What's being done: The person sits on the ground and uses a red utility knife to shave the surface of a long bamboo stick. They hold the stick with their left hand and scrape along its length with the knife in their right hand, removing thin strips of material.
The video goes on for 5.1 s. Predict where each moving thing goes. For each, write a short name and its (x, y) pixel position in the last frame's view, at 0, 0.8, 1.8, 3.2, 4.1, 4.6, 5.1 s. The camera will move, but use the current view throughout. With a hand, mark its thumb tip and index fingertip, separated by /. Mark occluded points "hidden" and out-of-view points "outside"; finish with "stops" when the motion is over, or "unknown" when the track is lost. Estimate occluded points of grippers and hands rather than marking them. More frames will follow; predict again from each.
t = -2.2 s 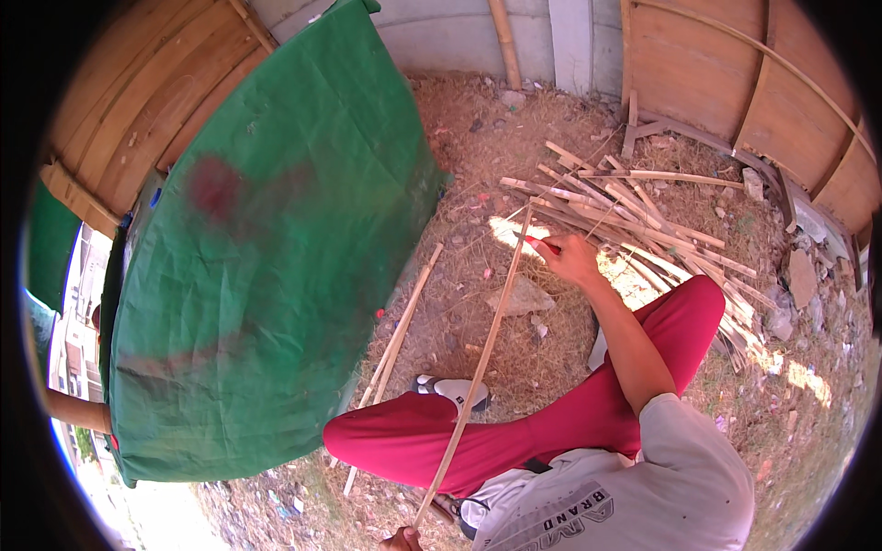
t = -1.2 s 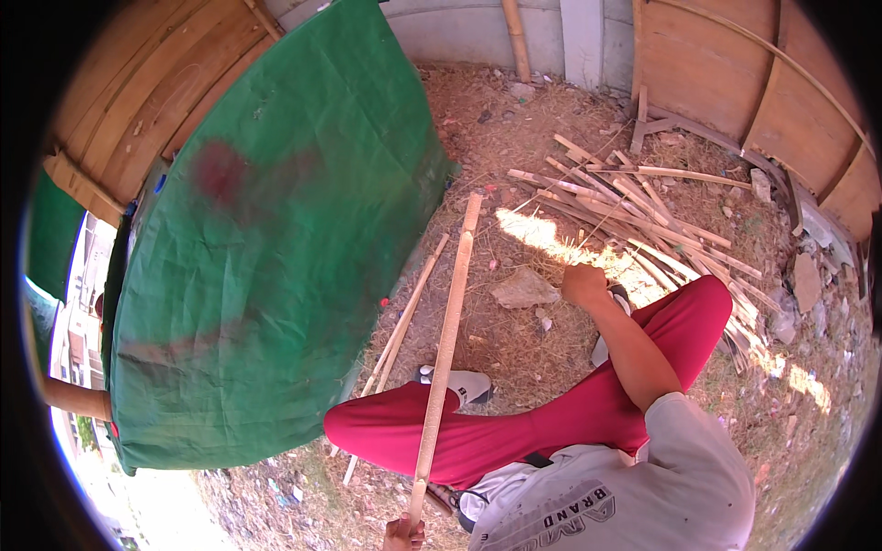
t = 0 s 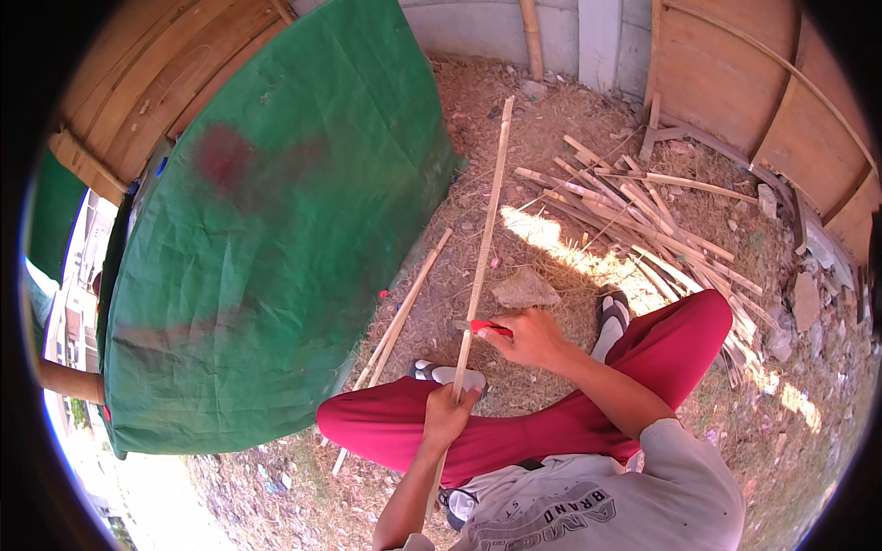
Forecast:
long flat bamboo stick: (471, 310) (470, 307) (479, 334) (487, 373) (468, 357) (470, 336) (472, 325)
red utility knife: (488, 328) (486, 328) (507, 296) (555, 250) (562, 256) (515, 289) (488, 348)
left hand: (480, 388)/(464, 406) (469, 407)/(461, 411) (471, 430)/(463, 431) (426, 520)/(424, 522) (393, 497)/(389, 496) (438, 480)/(428, 486) (474, 434)/(457, 441)
right hand: (484, 336)/(492, 327) (484, 337)/(492, 324) (502, 302)/(511, 297) (550, 248)/(559, 252) (556, 259)/(569, 264) (508, 292)/(510, 290) (481, 355)/(491, 349)

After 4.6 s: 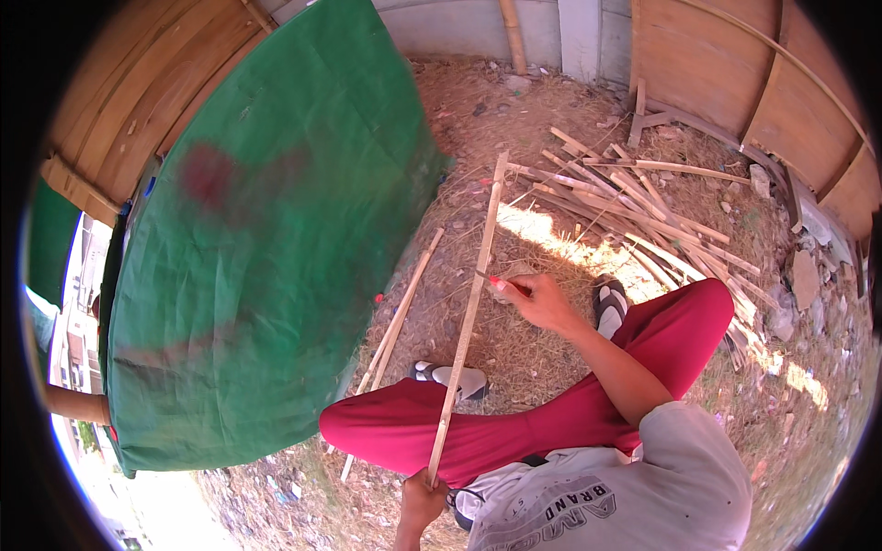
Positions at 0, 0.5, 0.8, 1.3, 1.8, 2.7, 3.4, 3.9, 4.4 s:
long flat bamboo stick: (466, 335) (467, 324) (469, 330) (463, 337) (484, 351) (491, 387) (479, 392) (455, 385) (448, 336)
red utility knife: (507, 285) (483, 346) (483, 345) (478, 345) (514, 285) (553, 248) (547, 260) (564, 261) (543, 270)
left hand: (444, 481)/(434, 488) (476, 433)/(459, 440) (480, 431)/(465, 438) (471, 435)/(459, 440) (470, 467)/(458, 471) (438, 532)/(432, 533) (425, 537)/(420, 539) outside (429, 485)/(421, 488)
right hand: (500, 288)/(503, 287) (477, 354)/(486, 346) (480, 354)/(488, 345) (476, 354)/(482, 343) (509, 292)/(518, 290) (549, 247)/(559, 254) (542, 261)/(551, 264) (553, 261)/(568, 268) (535, 273)/(552, 277)

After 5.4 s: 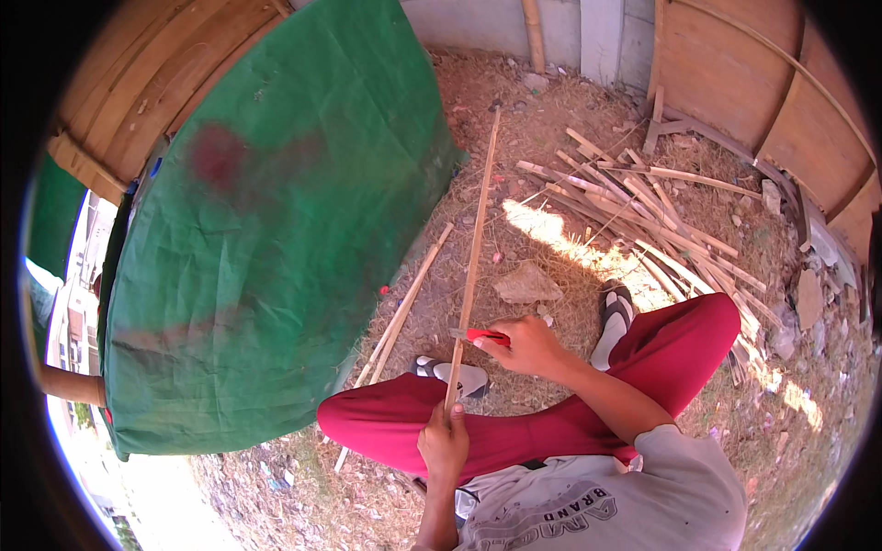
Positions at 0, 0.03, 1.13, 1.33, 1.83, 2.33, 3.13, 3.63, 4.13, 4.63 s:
long flat bamboo stick: (464, 317) (465, 317) (466, 320) (466, 322) (465, 323) (477, 353) (482, 357) (483, 365) (473, 378) (399, 352)
red utility knife: (484, 336) (484, 337) (478, 338) (478, 337) (475, 339) (506, 299) (531, 264) (544, 255) (596, 238) (550, 297)
left hand: (460, 405)/(450, 403) (460, 405)/(450, 402) (455, 415)/(450, 426) (453, 415)/(448, 427) (453, 418)/(449, 427) (452, 437)/(452, 442) (433, 472)/(428, 477) (420, 496)/(415, 498) (390, 524)/(386, 524) (371, 499)/(371, 500)
right hand: (480, 345)/(490, 337) (480, 346)/(490, 337) (474, 347)/(489, 339) (473, 347)/(489, 339) (472, 348)/(486, 339) (496, 307)/(511, 306) (525, 267)/(537, 271) (537, 255)/(549, 259) (593, 232)/(601, 250) (544, 309)/(567, 309)

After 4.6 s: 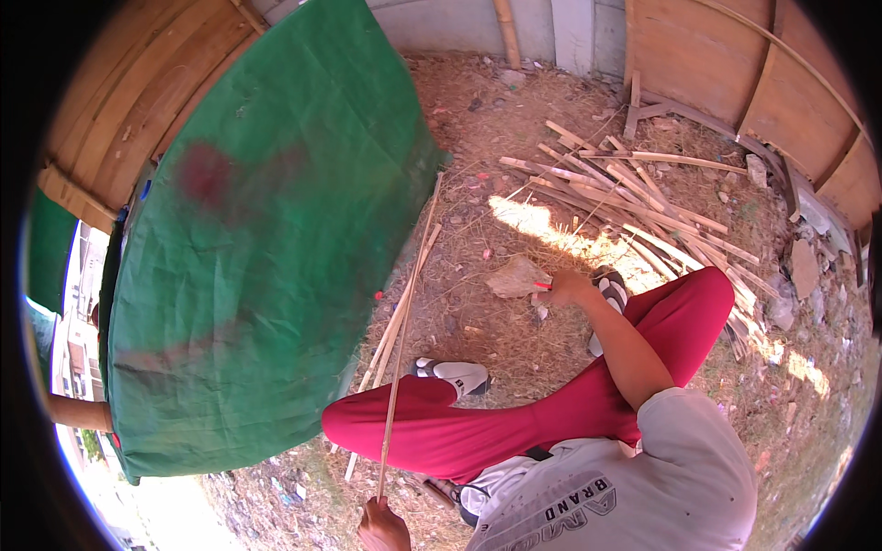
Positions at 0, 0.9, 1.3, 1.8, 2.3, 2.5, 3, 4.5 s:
long flat bamboo stick: (400, 351) (469, 318) (482, 322) (476, 330) (483, 326) (483, 325) (481, 328) (458, 295)
red utility knife: (546, 287) (526, 260) (523, 261) (524, 265) (534, 259) (533, 259) (535, 255) (481, 323)
left hand: (382, 501)/(382, 502) (414, 488)/(424, 502) (418, 493)/(429, 505) (404, 486)/(424, 489) (423, 479)/(427, 479) (423, 478)/(427, 479) (425, 471)/(424, 470) (462, 391)/(448, 393)
right hand: (540, 298)/(564, 297) (509, 254)/(496, 251) (506, 258)/(490, 252) (504, 258)/(491, 255) (505, 254)/(505, 263) (505, 254)/(504, 261) (513, 244)/(507, 253) (477, 332)/(476, 314)

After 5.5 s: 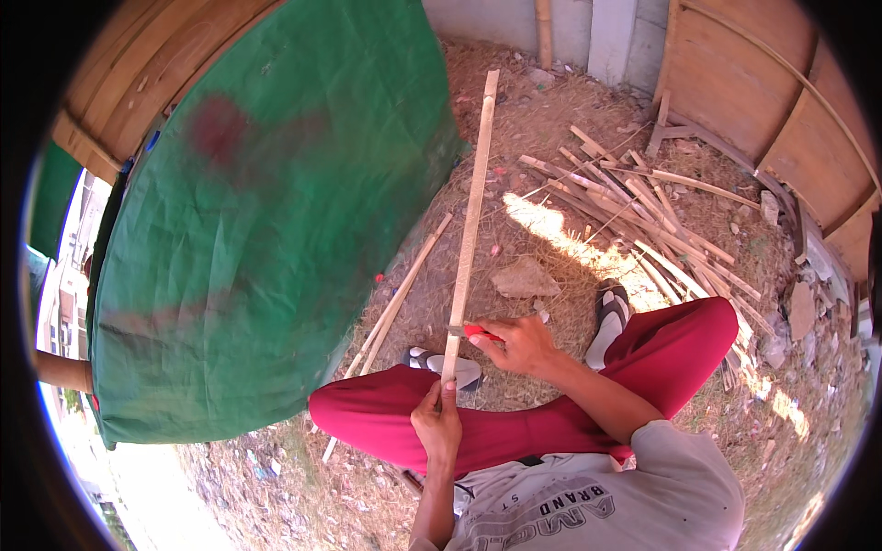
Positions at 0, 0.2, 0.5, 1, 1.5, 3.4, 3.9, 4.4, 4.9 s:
long flat bamboo stick: (462, 282) (463, 289) (462, 292) (457, 294) (456, 292) (489, 321) (486, 330) (489, 376) (448, 319)
red utility knife: (480, 333) (480, 335) (477, 336) (476, 335) (474, 336) (543, 247) (548, 244) (591, 226) (568, 260)
left hand: (450, 382)/(446, 381) (448, 384)/(447, 387) (450, 391)/(453, 395) (448, 393)/(448, 398) (448, 396)/(452, 404) (439, 473)/(442, 473) (416, 493)/(419, 492) (393, 518)/(392, 514) (394, 476)/(397, 471)
right hand: (474, 342)/(478, 326) (473, 344)/(481, 330) (473, 346)/(481, 330) (469, 347)/(476, 331) (468, 346)/(475, 330) (534, 247)/(540, 242) (539, 244)/(546, 241) (581, 226)/(590, 234) (563, 257)/(576, 265)

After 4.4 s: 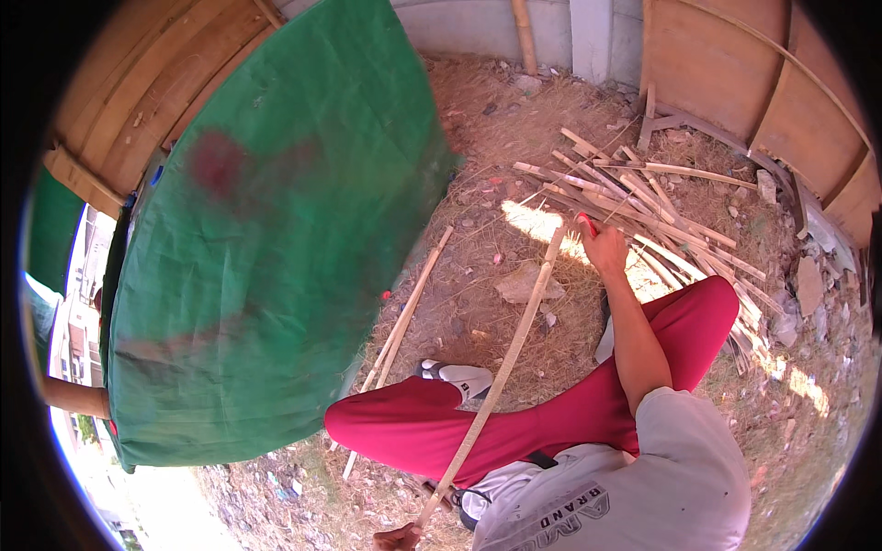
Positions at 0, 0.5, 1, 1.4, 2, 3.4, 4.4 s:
long flat bamboo stick: (500, 382) (454, 328) (463, 306) (463, 301) (460, 297) (447, 291) (471, 342)
red utility knife: (587, 225) (568, 261) (496, 297) (486, 324) (474, 343) (499, 306) (517, 279)
left hand: (414, 528)/(413, 524) (412, 484)/(414, 480) (459, 430)/(443, 424) (460, 422)/(444, 414) (445, 406)/(445, 399) (433, 411)/(430, 403) (434, 436)/(432, 428)
right hand: (577, 225)/(587, 233) (563, 258)/(576, 264) (489, 303)/(491, 299) (480, 334)/(487, 324) (470, 353)/(476, 342) (489, 311)/(493, 298) (511, 281)/(518, 277)

